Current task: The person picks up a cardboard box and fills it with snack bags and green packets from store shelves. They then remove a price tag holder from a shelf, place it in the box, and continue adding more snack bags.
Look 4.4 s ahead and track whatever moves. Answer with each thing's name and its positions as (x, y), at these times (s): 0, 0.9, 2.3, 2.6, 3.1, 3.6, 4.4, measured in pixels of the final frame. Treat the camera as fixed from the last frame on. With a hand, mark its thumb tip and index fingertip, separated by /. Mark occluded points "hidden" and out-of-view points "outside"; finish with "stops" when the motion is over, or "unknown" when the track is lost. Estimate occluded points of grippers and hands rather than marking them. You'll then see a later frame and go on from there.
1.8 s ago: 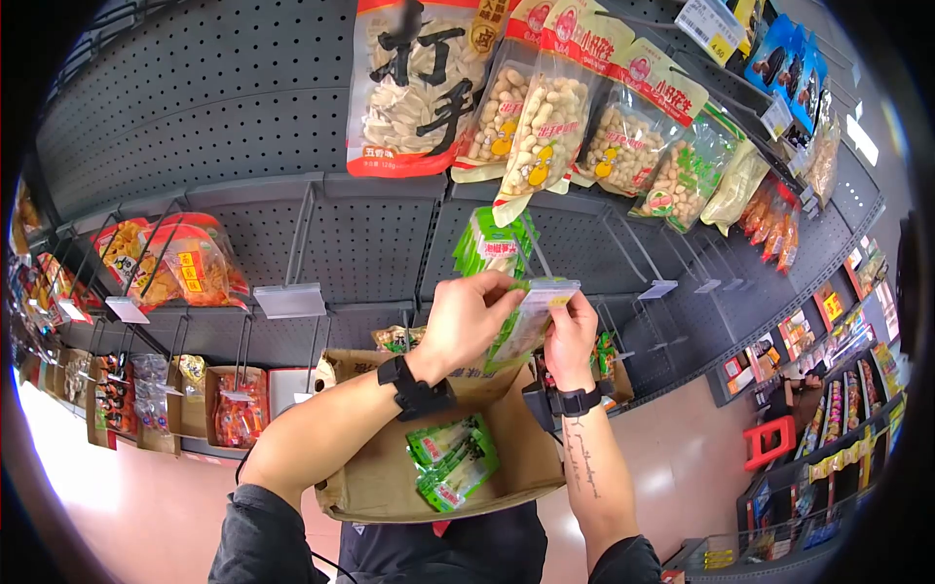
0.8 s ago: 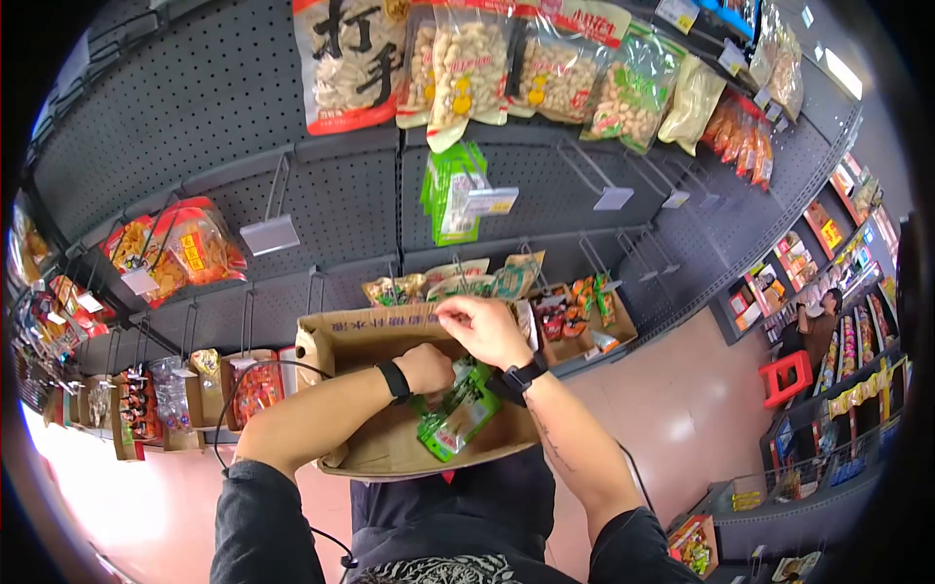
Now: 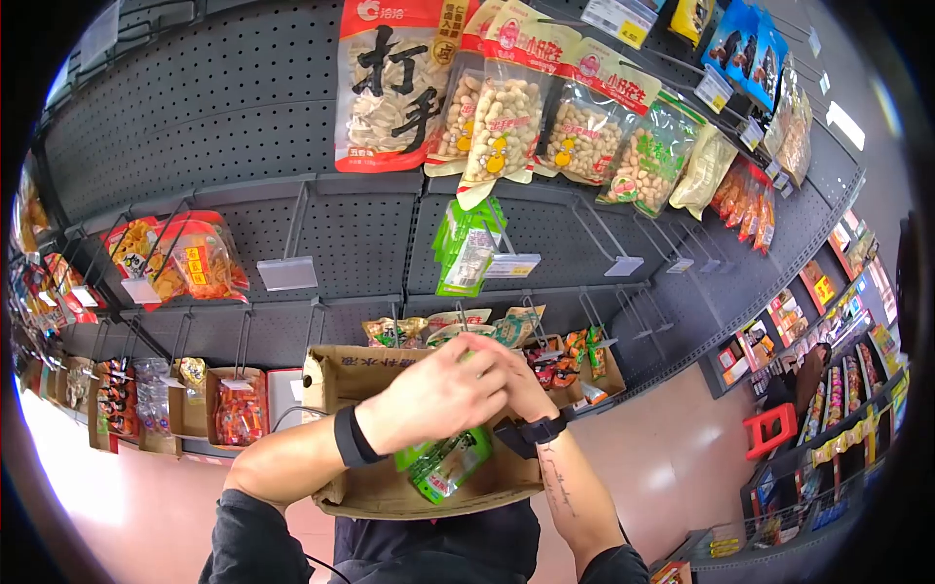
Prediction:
green snack packet: (456, 365) (480, 310) (470, 249) (470, 249) (470, 249) hidden hidden
green snack packet: hidden hidden (468, 404) (501, 354) (489, 304) (487, 291) (476, 241)
left hand: (472, 400)/(475, 392) (482, 275)/(477, 271) (454, 401)/(467, 385) (485, 327)/(479, 302) (482, 270)/(481, 262) (476, 243)/(470, 238) (464, 465)/(461, 443)
right hand: (478, 361)/(465, 340) (519, 273)/(516, 266) (463, 393)/(463, 361) (498, 359)/(497, 337) (517, 272)/(511, 267) (509, 245)/(506, 244) (466, 408)/(464, 399)

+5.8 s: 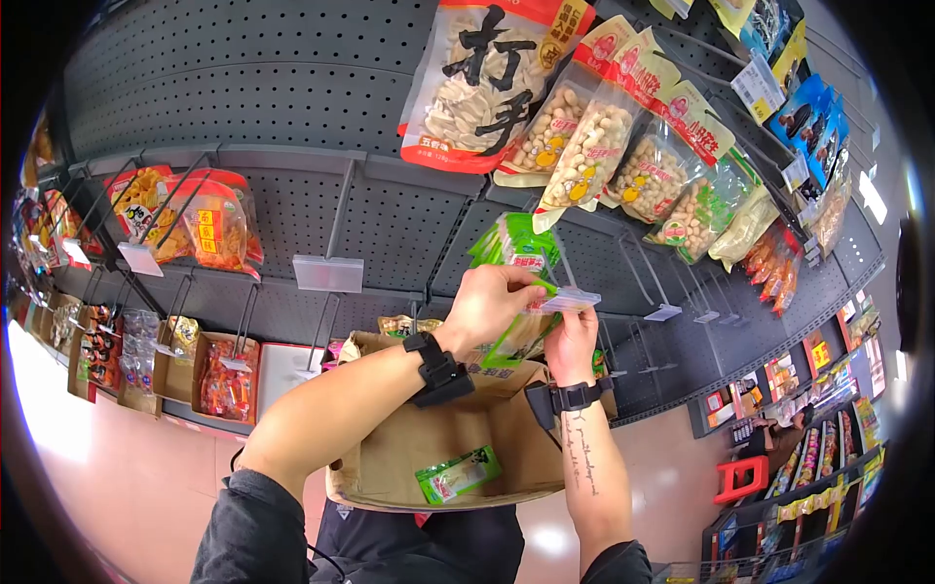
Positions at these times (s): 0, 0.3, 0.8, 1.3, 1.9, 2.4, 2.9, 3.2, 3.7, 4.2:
green snack packet: (522, 333) (521, 346) (539, 332) (512, 281) (517, 273) (517, 273) (517, 273) (517, 273) (517, 273) hidden
green snack packet: (459, 474) (459, 474) (459, 474) (459, 474) (469, 489) (470, 483) (522, 399) (517, 373) (532, 334) (536, 345)
left hand: (538, 291)/(532, 287) (545, 295)/(538, 289) (544, 293)/(536, 284) (524, 275)/(500, 270) (464, 476)/(462, 461) (458, 478)/(465, 467) (528, 378)/(520, 345) (519, 341)/(510, 330) (541, 292)/(538, 284) (548, 285)/(539, 287)
right hand: (563, 300)/(563, 289) (570, 295)/(567, 285) (570, 289)/(566, 283) (568, 291)/(566, 289) (490, 419)/(488, 406) (490, 433)/(487, 418) (534, 406)/(534, 386) (540, 361)/(538, 348) (567, 299)/(565, 291) (572, 295)/(570, 289)

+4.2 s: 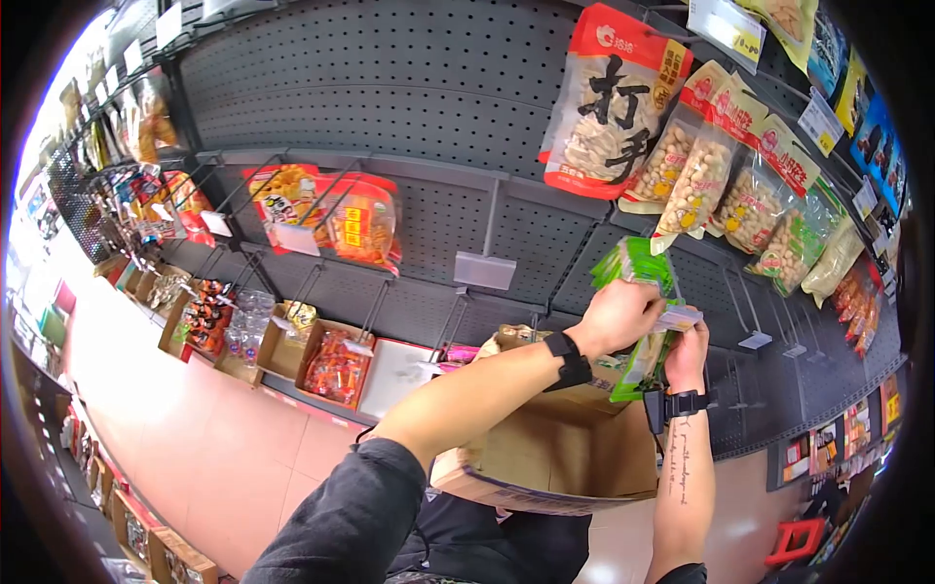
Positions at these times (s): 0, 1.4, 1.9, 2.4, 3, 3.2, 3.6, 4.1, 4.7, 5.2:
open cardboard box: (548, 431) (468, 424) (458, 416) (491, 416) (506, 422) (499, 422) (499, 422) (500, 419) (499, 421) (510, 423)
green snack packet: (643, 358) (636, 300) stops
red and clear snack bag: (361, 222) (361, 222) (367, 227) (304, 285) (274, 413) (460, 459) (553, 421) (502, 444) stops
red and clear snack bag: hidden hidden hidden (369, 219) (369, 219) (369, 219) (369, 219) (364, 235) (300, 293) (324, 376)
left hand: (658, 302)/(651, 304) (343, 399)/(344, 392) (336, 218)/(329, 204) (278, 244)/(286, 247) (244, 358)/(260, 357) (455, 426)/(458, 418) (355, 273)/(347, 259) (334, 235)/(341, 230) (277, 274)/(283, 283) (283, 354)/(294, 352)
right hand: (678, 316)/(676, 310) (499, 519)/(512, 489) (431, 413)/(433, 373) (455, 460)/(454, 429) (493, 496)/(511, 429) (524, 485)/(532, 435) (574, 458)/(593, 413) (539, 488)/(544, 467) (543, 487)/(542, 475) (553, 486)/(577, 434)

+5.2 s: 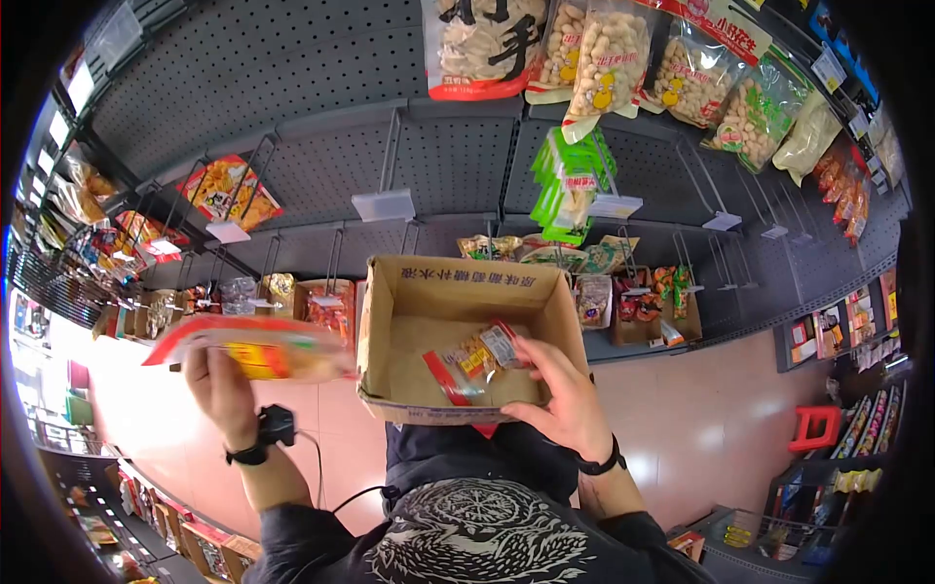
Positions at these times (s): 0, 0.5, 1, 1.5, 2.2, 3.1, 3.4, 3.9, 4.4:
red and clear snack bag: (256, 352) (434, 370) (325, 324) (265, 279) (266, 253) (280, 240) (275, 243) (279, 250) (282, 249)
left hand: (229, 343)/(237, 337) (454, 351)/(462, 348) (300, 312)/(308, 304) (234, 263)/(241, 258) (228, 245)/(232, 237) stops
right hand: (504, 405)/(519, 347) (535, 375)/(533, 363) (537, 386)/(539, 375) (534, 389)/(533, 382) (538, 383)/(535, 376) stops

